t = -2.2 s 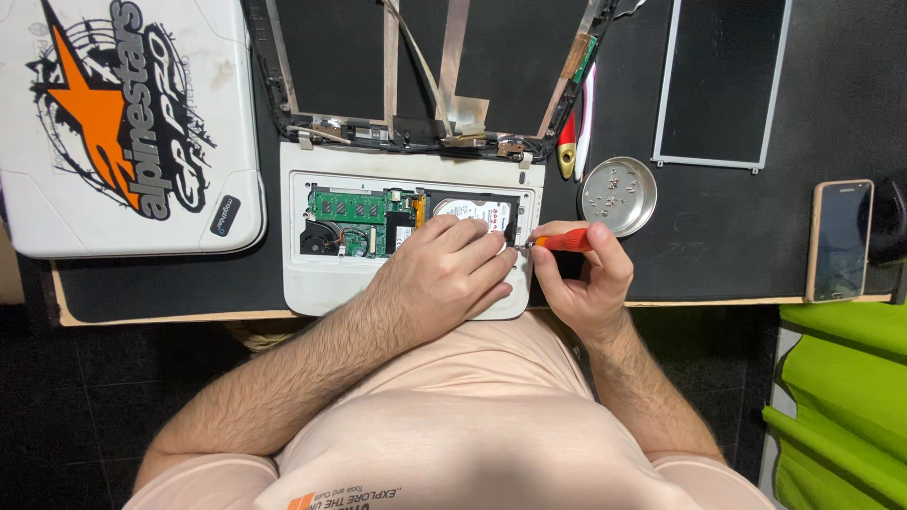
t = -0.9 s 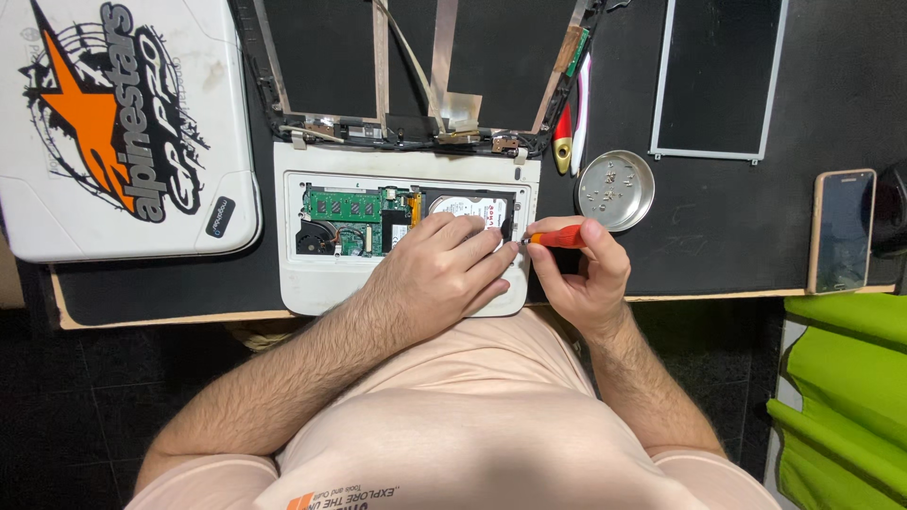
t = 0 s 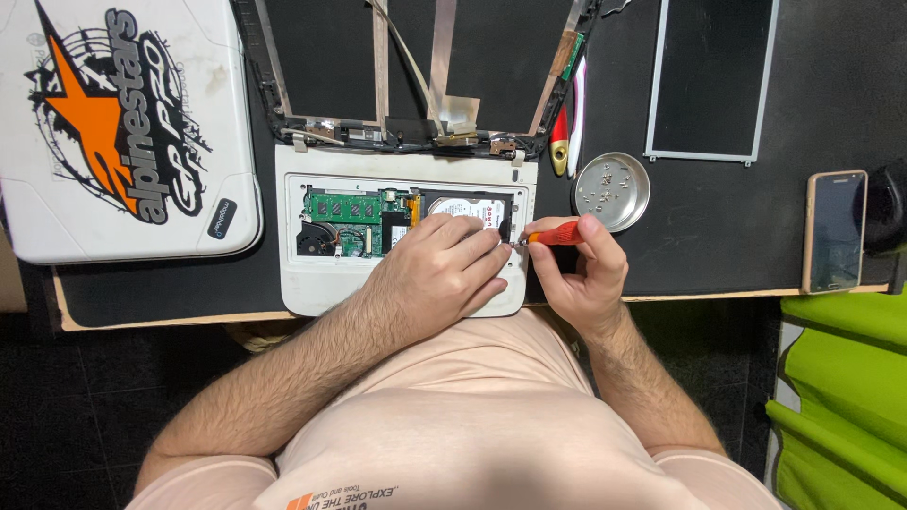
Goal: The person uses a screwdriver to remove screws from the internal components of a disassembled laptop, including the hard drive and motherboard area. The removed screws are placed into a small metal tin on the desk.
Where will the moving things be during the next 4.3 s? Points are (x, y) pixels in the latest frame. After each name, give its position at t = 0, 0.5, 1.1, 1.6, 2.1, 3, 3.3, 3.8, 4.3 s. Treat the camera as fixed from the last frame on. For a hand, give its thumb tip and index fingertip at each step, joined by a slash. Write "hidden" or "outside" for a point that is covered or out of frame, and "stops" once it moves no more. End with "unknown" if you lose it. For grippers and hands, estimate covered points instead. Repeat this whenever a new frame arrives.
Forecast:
red and orange screwdriver: (556, 234) (556, 234) (539, 242) (541, 239) (530, 247) hidden hidden hidden hidden
right hand: (534, 245)/(584, 211) (534, 243)/(585, 209) (524, 247)/(549, 229) (528, 244)/(561, 225) (543, 247)/(565, 248) (550, 251)/(551, 268) (553, 243)/(556, 264) (552, 248)/(547, 247) (541, 247)/(549, 248)

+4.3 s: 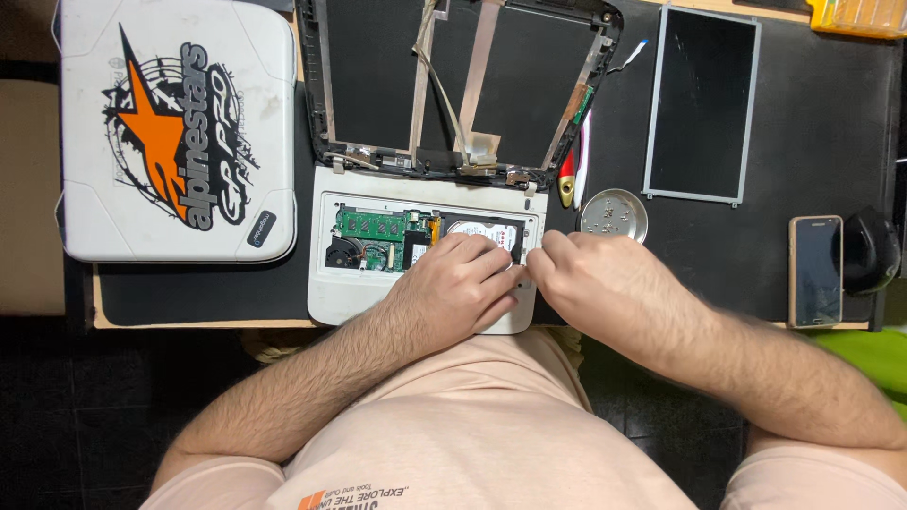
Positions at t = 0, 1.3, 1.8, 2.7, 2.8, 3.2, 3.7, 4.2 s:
red and orange screwdriver: hidden (551, 267) (684, 238) (653, 235) (655, 236) (632, 241) (596, 249) (598, 251)
left hand: (519, 292)/(513, 276) (523, 300)/(514, 280) (515, 312)/(514, 274) (519, 242)/(502, 243) (514, 240)/(499, 240) (527, 252)/(522, 229) (524, 240)/(527, 235) (525, 236)/(517, 236)
right hand: (550, 269)/(558, 270) (567, 265)/(560, 258) (692, 233)/(680, 231) (636, 223)/(665, 220) (637, 225)/(667, 222) (616, 229)/(651, 222) (582, 239)/(616, 237) (585, 246)/(621, 243)

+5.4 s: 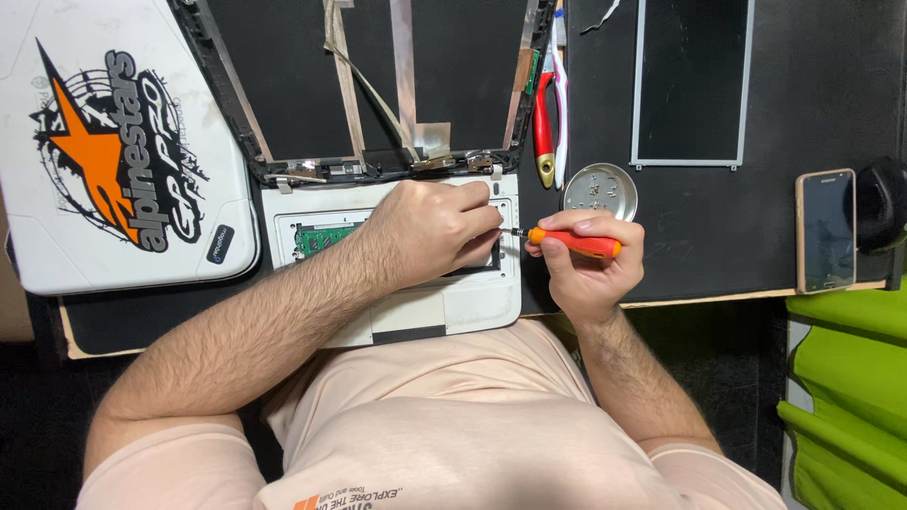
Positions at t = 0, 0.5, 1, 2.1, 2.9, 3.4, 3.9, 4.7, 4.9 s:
red and orange screwdriver: (567, 241) (564, 239) (550, 236) (544, 213) (540, 211) (535, 208) (537, 213) (543, 209) (533, 210)
left hand: (498, 228)/(480, 229) (496, 225)/(481, 228) (493, 226)/(479, 228) (488, 258)/(483, 238) (493, 254)/(488, 233) (492, 253)/(487, 233) (491, 252)/(488, 232) (497, 253)/(485, 235) (522, 238)/(509, 206)
right hand: (549, 236)/(586, 229) (535, 239)/(578, 227) (523, 239)/(583, 212) (525, 217)/(569, 194) (517, 213)/(556, 190) (517, 210)/(550, 193) (519, 213)/(559, 202) (523, 208)/(569, 200) (526, 215)/(551, 209)

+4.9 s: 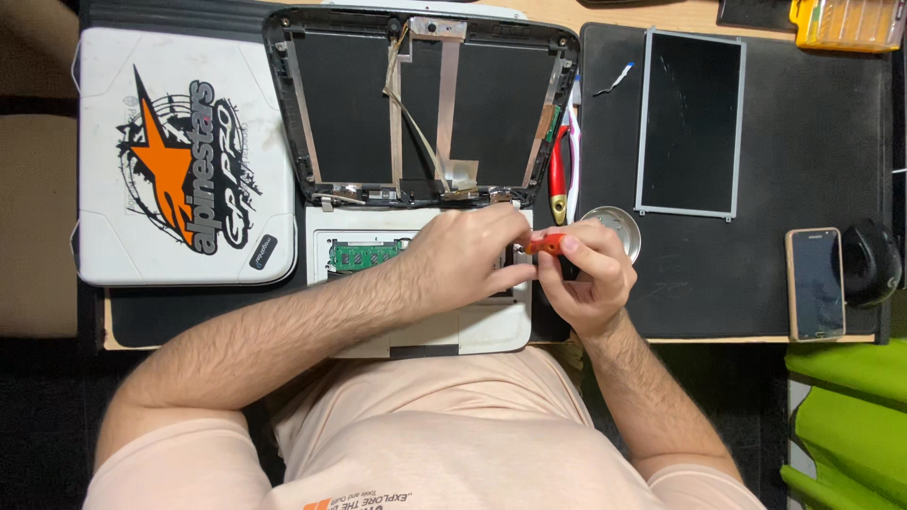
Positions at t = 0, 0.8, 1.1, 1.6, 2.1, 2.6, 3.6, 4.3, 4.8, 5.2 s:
red and orange screwdriver: (546, 244) (543, 248) (550, 251) (548, 248) (546, 251) (542, 248) (546, 285) (533, 295) (542, 294) (561, 307)
left hand: (533, 269)/(523, 241) (536, 257)/(529, 251) (537, 260)/(535, 249) (538, 256)/(532, 249) (531, 258)/(526, 249) (532, 257)/(524, 255) (312, 295)/(307, 286) (315, 298)/(322, 294) (315, 298)/(339, 268) (330, 282)/(348, 246)
right hand: (539, 248)/(561, 243) (533, 254)/(556, 248) (531, 247)/(564, 251) (534, 245)/(563, 246) (531, 250)/(556, 253) (526, 246)/(550, 245) (519, 286)/(547, 281) (517, 292)/(513, 275) (527, 288)/(525, 267) (543, 309)/(546, 287)

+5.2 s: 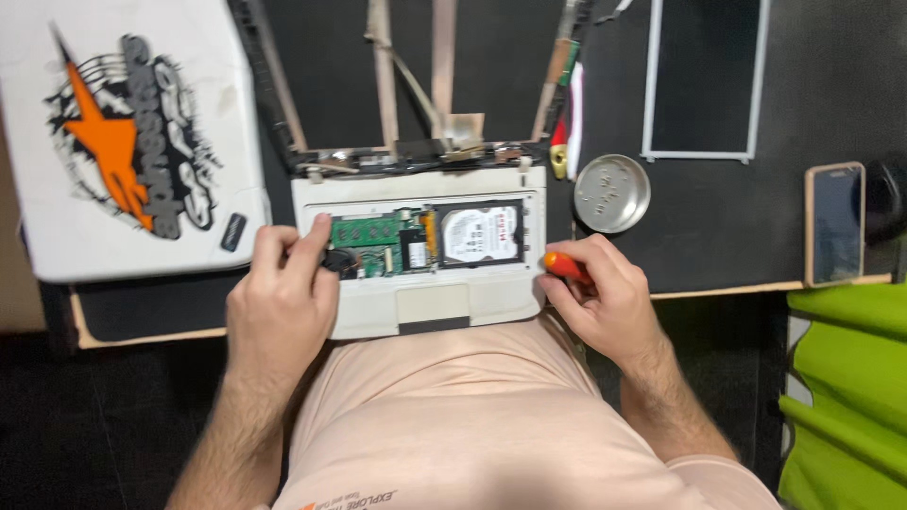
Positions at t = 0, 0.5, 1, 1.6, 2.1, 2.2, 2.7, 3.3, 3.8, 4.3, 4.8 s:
red and orange screwdriver: (565, 266) (691, 245) (681, 219) (666, 208) (683, 207) (689, 206) (710, 218) (686, 208) (675, 202) (683, 188) (615, 92)
left hand: (311, 265)/(326, 223) (315, 264)/(339, 254) (325, 262)/(353, 260) (332, 265)/(361, 275) (333, 264)/(363, 273) (334, 263)/(364, 273) (334, 262)/(364, 274) (335, 261)/(365, 273) (337, 262)/(365, 273) (349, 259)/(366, 262) (539, 204)/(522, 176)
right hand: (546, 270)/(548, 247) (665, 224)/(673, 241) (655, 213)/(691, 196) (630, 192)/(670, 201) (653, 189)/(697, 194) (658, 189)/(703, 193) (698, 207)/(718, 200) (659, 191)/(687, 189) (649, 182)/(675, 197) (649, 178)/(696, 176) (593, 108)/(623, 49)

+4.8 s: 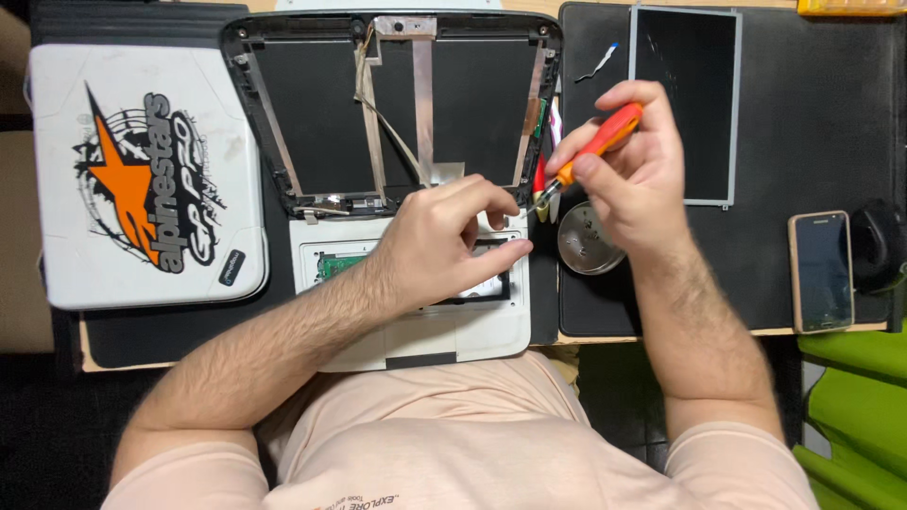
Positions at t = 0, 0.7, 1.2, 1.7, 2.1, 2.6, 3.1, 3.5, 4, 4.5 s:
red and orange screwdriver: (595, 147) (590, 173) (632, 174) (616, 178) (618, 181) (616, 186) (608, 198) stops
small round metal tin: (590, 238) (590, 238) (590, 238) (573, 252) stops
left hand: (524, 246)/(509, 219) (508, 236)/(522, 237) (552, 280)/(559, 275) (548, 274)/(546, 268) (536, 272)/(517, 265) (547, 297)/(531, 270) (546, 293)/(538, 264) (548, 304)/(551, 276) (546, 309)/(554, 272) (548, 312)/(549, 273)
right hand: (575, 161)/(604, 111) (557, 194)/(591, 137) (607, 201)/(607, 140) (594, 208)/(589, 151) (595, 204)/(598, 165) (595, 205)/(606, 170) (590, 219)/(590, 191) stops

